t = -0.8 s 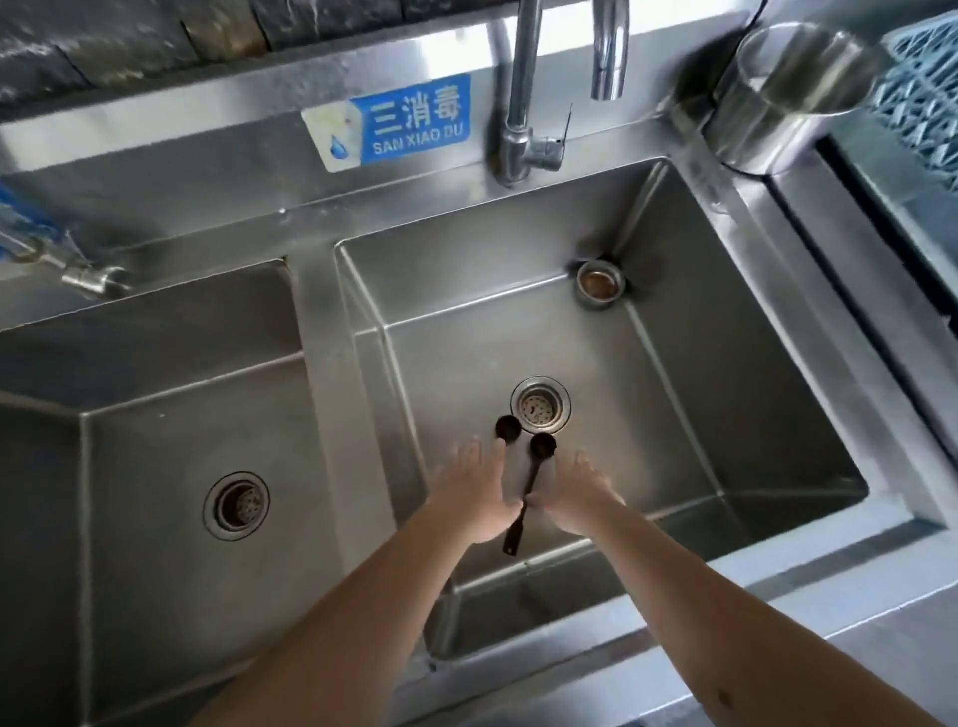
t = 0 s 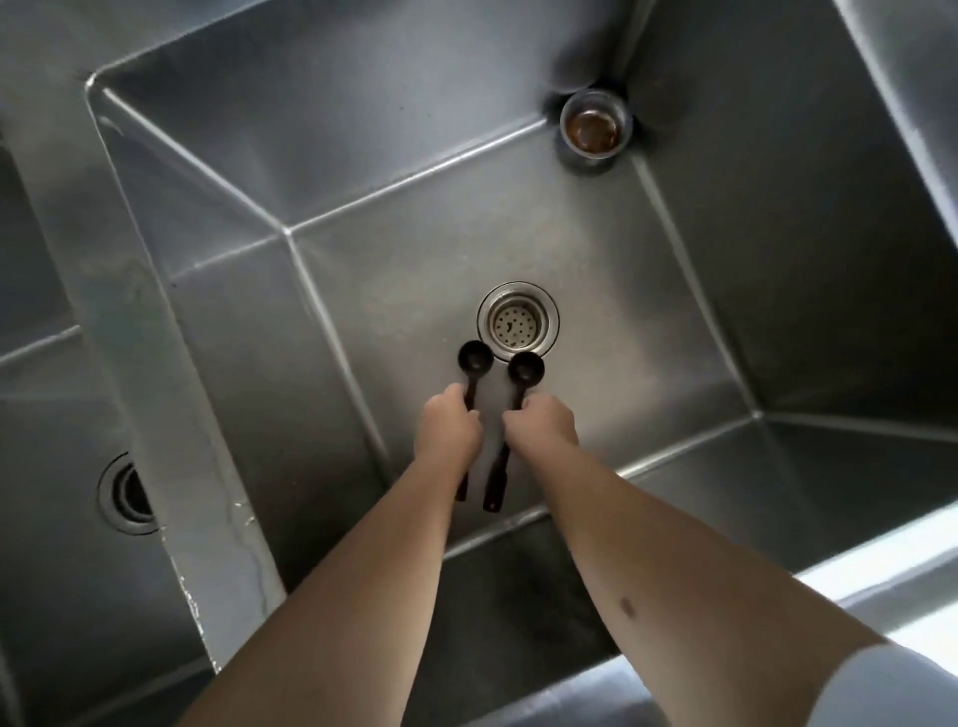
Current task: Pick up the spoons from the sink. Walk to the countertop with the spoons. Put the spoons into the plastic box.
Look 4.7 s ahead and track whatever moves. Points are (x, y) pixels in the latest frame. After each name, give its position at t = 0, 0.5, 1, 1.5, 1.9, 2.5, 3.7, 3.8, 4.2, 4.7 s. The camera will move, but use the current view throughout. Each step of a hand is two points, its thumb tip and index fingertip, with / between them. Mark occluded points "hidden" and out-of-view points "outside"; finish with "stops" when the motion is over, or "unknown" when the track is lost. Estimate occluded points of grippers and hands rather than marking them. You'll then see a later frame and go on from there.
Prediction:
dark brown long-handled spoon: (469, 417) (413, 457) (333, 633) outside outside hidden hidden hidden hidden outside
dark brown long-handled spoon: (510, 429) (555, 476) (488, 592) outside outside hidden hidden hidden hidden outside
left hand: (470, 411)/(465, 408) (420, 443)/(439, 429) (341, 586)/(347, 574) outside outside unknown
right hand: (510, 420)/(512, 422) (524, 438)/(527, 447) (461, 511)/(447, 542) outside outside unknown

